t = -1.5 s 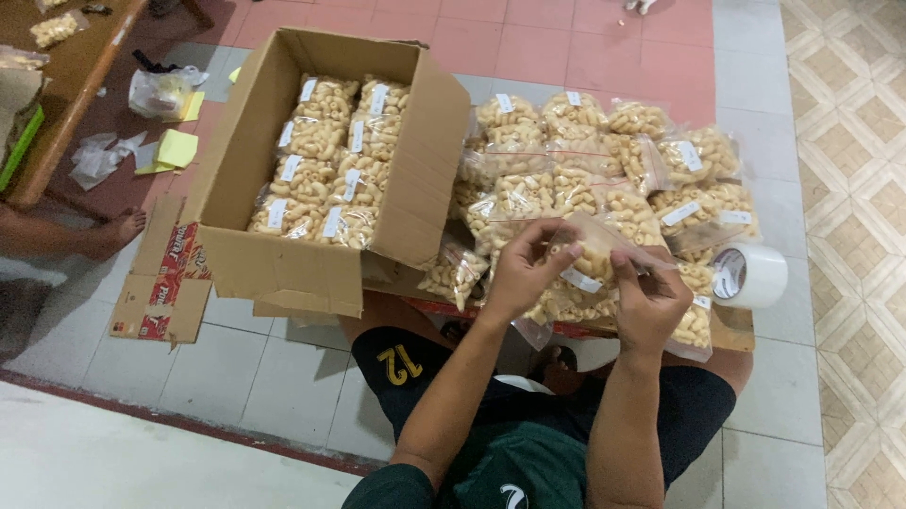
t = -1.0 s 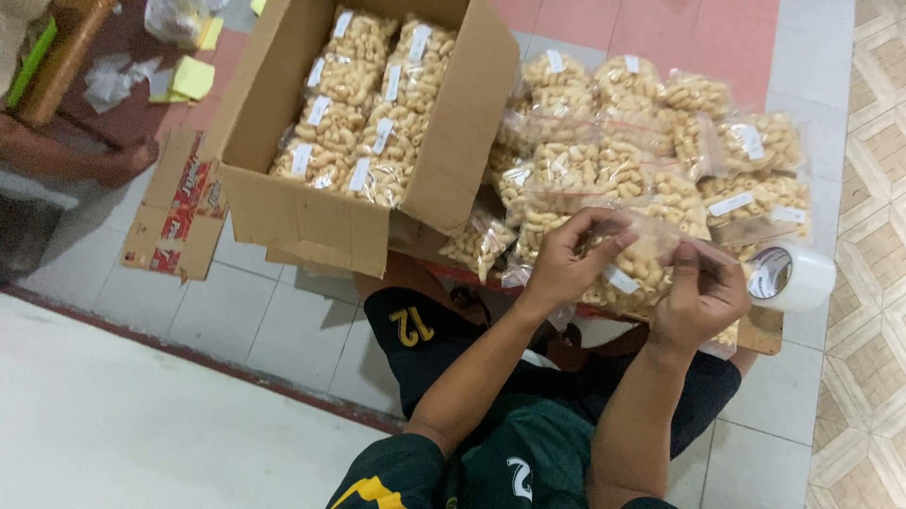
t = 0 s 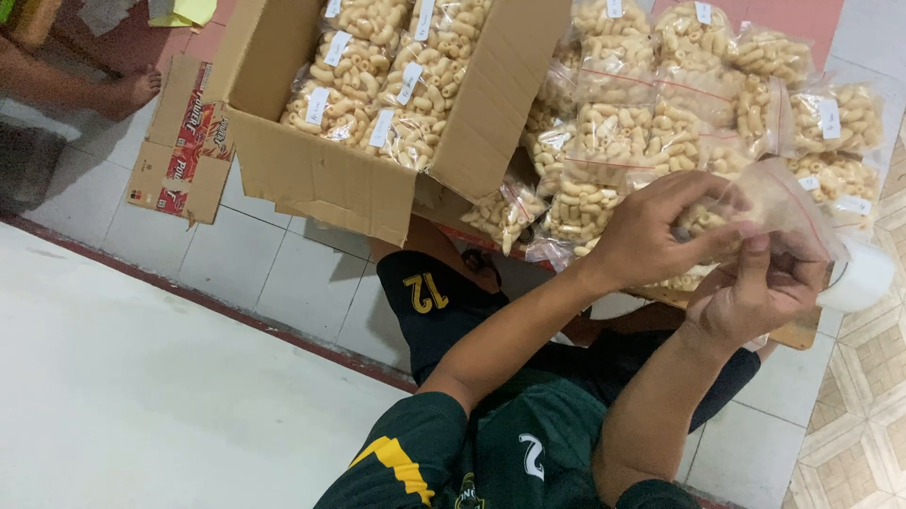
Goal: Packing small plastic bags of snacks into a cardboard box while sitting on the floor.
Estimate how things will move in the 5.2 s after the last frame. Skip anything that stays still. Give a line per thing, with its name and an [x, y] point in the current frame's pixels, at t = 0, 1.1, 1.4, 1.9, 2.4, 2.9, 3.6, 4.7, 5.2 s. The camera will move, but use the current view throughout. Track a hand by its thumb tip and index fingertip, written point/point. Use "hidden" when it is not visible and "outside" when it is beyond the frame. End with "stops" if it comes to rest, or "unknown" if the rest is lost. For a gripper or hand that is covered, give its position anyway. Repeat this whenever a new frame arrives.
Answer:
clear zip bag of puffed snacks: [736, 219] [672, 151] [628, 156] [702, 154] [794, 190] [801, 161] [736, 42] [317, 47] [312, 45]
left hand: [739, 234]/[738, 203] [638, 114]/[633, 76] [594, 92]/[598, 59] [663, 102]/[632, 46] [745, 237]/[751, 151] [737, 207]/[726, 123] outside [259, 52]/outside [287, 47]/[298, 27]
right hand: [763, 236]/[780, 245] [655, 163]/[700, 141] [597, 177]/[652, 118] [651, 196]/[748, 149] [754, 229]/[831, 189] [758, 191]/[837, 147] [744, 91]/[799, 4] [320, 80]/[308, 54] [337, 70]/[319, 39]

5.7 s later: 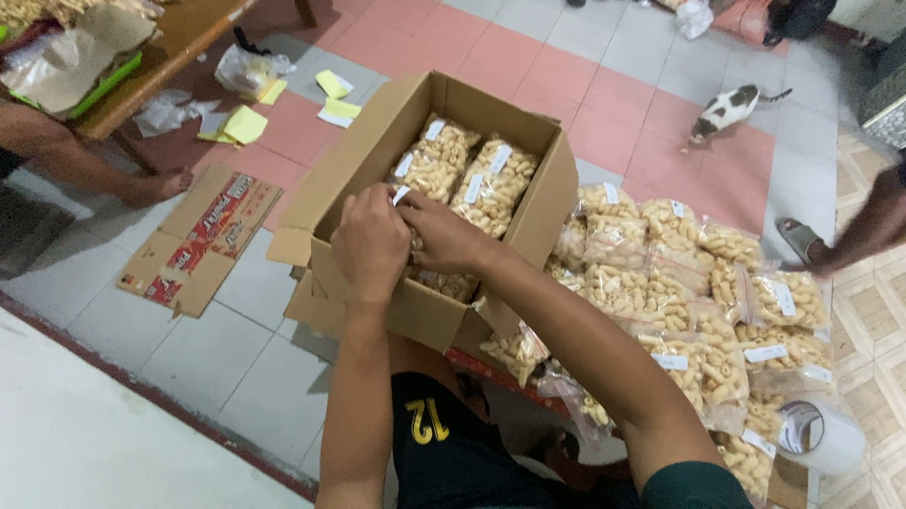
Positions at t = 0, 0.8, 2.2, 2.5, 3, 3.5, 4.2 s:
clear zip bag of puffed snacks: [406, 212] [418, 250] stops
clear zip bag of puffed snacks: [719, 361] [719, 361] [719, 361] [719, 361] [723, 365] [792, 367] [752, 361]
left hand: [382, 201]/[392, 200] [409, 220]/[425, 176] [753, 377]/[770, 351] [735, 376]/[718, 324] [724, 356]/[730, 347] [780, 372]/[805, 360] [759, 379]/[735, 336]
right hand: [408, 252]/[396, 225] [609, 280]/[623, 251] [795, 439]/[811, 426] [786, 437]/[806, 426] [718, 387]/[754, 363] [748, 388]/[849, 380] [728, 386]/[784, 375]

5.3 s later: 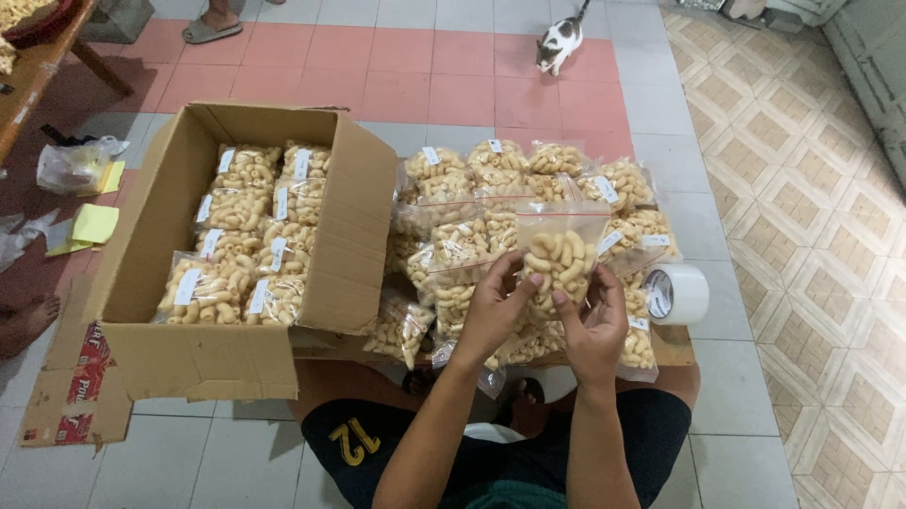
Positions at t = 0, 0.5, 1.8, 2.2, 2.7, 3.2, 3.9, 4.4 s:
clear zip bag of puffed snacks: [559, 257] [574, 291] [569, 311] [563, 311] [561, 312] [553, 309] [546, 313] [544, 314]
left hand: [540, 282]/[537, 255] [559, 296]/[567, 274] [558, 282]/[572, 292] [535, 281]/[549, 290] [533, 284]/[551, 290] [528, 284]/[544, 288] [519, 278]/[543, 293] [550, 331]/[549, 309]
right hand: [551, 294]/[587, 264] [595, 286]/[596, 277] [587, 297]/[595, 290] [600, 293]/[592, 288] [591, 296]/[595, 297] [559, 298]/[577, 287] [581, 309]/[579, 300] [578, 316]/[593, 299]

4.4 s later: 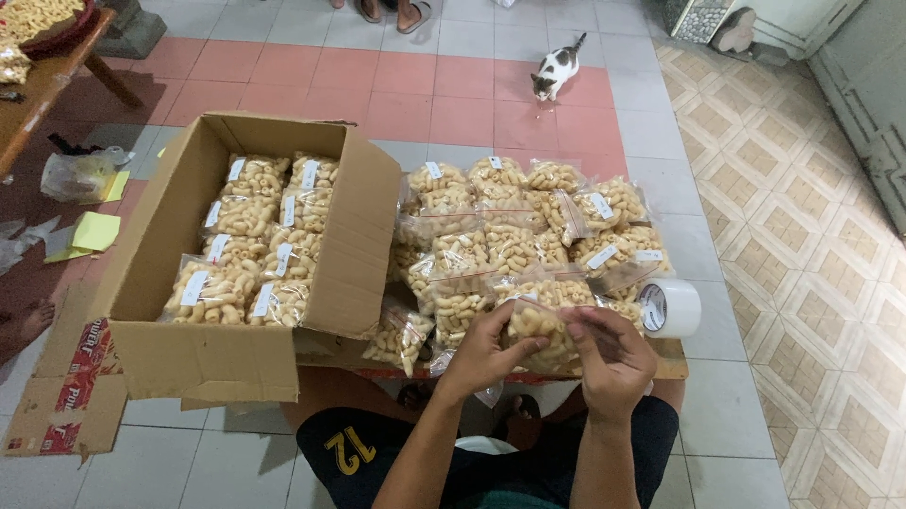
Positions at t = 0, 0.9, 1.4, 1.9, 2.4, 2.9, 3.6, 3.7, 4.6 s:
clear zip bag of puffed snacks: [541, 327] [517, 308] [548, 304] [552, 302] [480, 305] [399, 262] [243, 201] [224, 209] [206, 244]
left hand: [547, 344]/[546, 322] [483, 278]/[497, 270] [511, 288]/[511, 253] [536, 341]/[510, 255] [456, 331]/[470, 285] [364, 301]/[335, 262] [174, 271]/[165, 253] [168, 272]/[172, 260] [137, 281]/[173, 290]
right hand: [574, 330]/[589, 313] [497, 350]/[530, 280] [532, 337]/[574, 281] [567, 338]/[583, 285] [480, 330]/[482, 276] [400, 282]/[407, 235] [257, 217]/[236, 179] [224, 219]/[220, 182] [179, 280]/[180, 229]

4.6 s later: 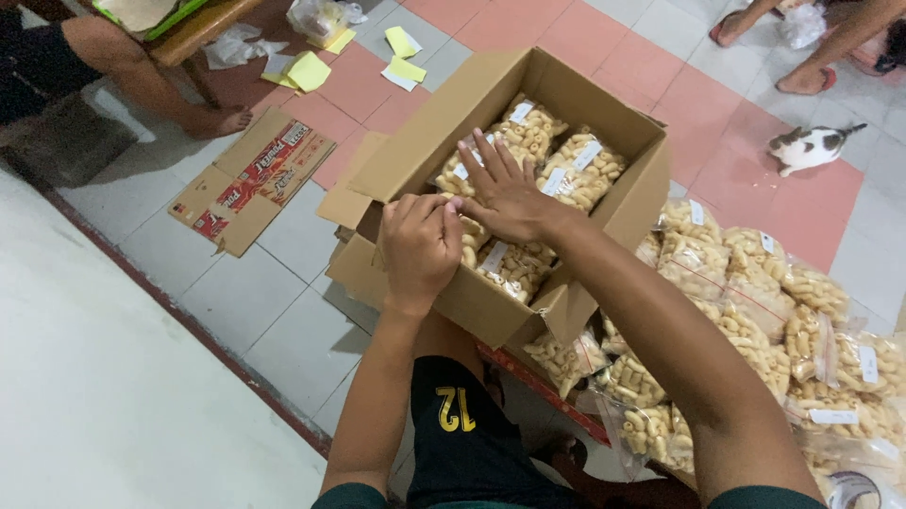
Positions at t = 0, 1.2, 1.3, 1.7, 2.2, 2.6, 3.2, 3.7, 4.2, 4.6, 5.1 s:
clear zip bag of puffed snacks: [470, 173] [475, 172] [473, 169] [489, 181] stops
left hand: [451, 200]/[457, 217] [437, 220]/[449, 238] [440, 219]/[449, 239] [434, 222]/[443, 239] [488, 212]/[485, 244] [765, 365]/[780, 364] [766, 480]/outside outside/[886, 468] [779, 488]/[804, 459] [721, 442]/[785, 410] [765, 443]/[754, 464]
right hand: [452, 204]/[464, 149] [466, 265]/[438, 196] [466, 267]/[437, 196] [497, 271]/[495, 188] [753, 394]/[805, 350] outside/[889, 494] outside outside/[765, 432] [772, 476]/[758, 478] [830, 495]/[843, 498] [880, 505]/[847, 503]

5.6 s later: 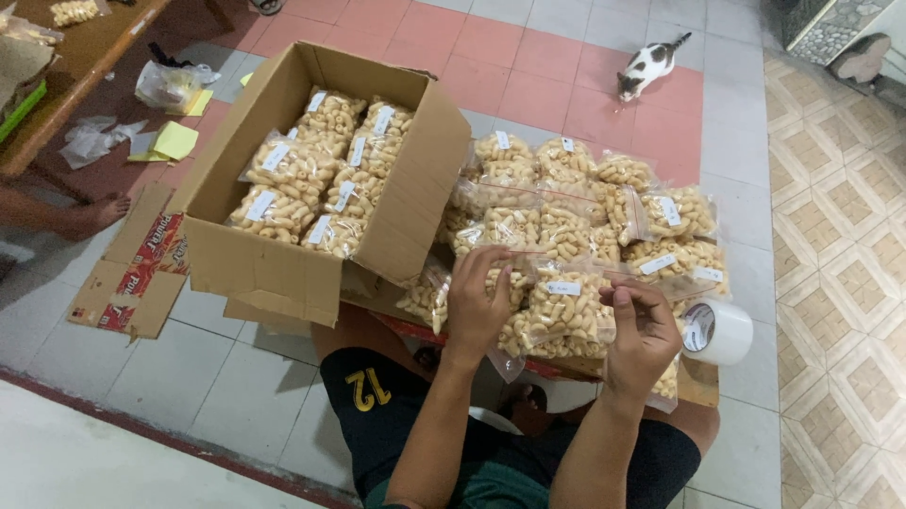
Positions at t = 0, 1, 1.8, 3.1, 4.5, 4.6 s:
clear zip bag of puffed snacks: [505, 284] [542, 279] [558, 304] [545, 293] [523, 312] [513, 310]
left hand: [509, 266]/[512, 255] [517, 249]/[519, 256] [540, 293]/[541, 285] [542, 296]/[533, 282] [503, 278]/[498, 247] [493, 274]/[490, 250]
right hand: [621, 288]/[619, 292] [596, 301]/[624, 276] [575, 297]/[582, 292] [549, 295]/[577, 281] [510, 345]/[524, 296] [504, 351]/[519, 296]

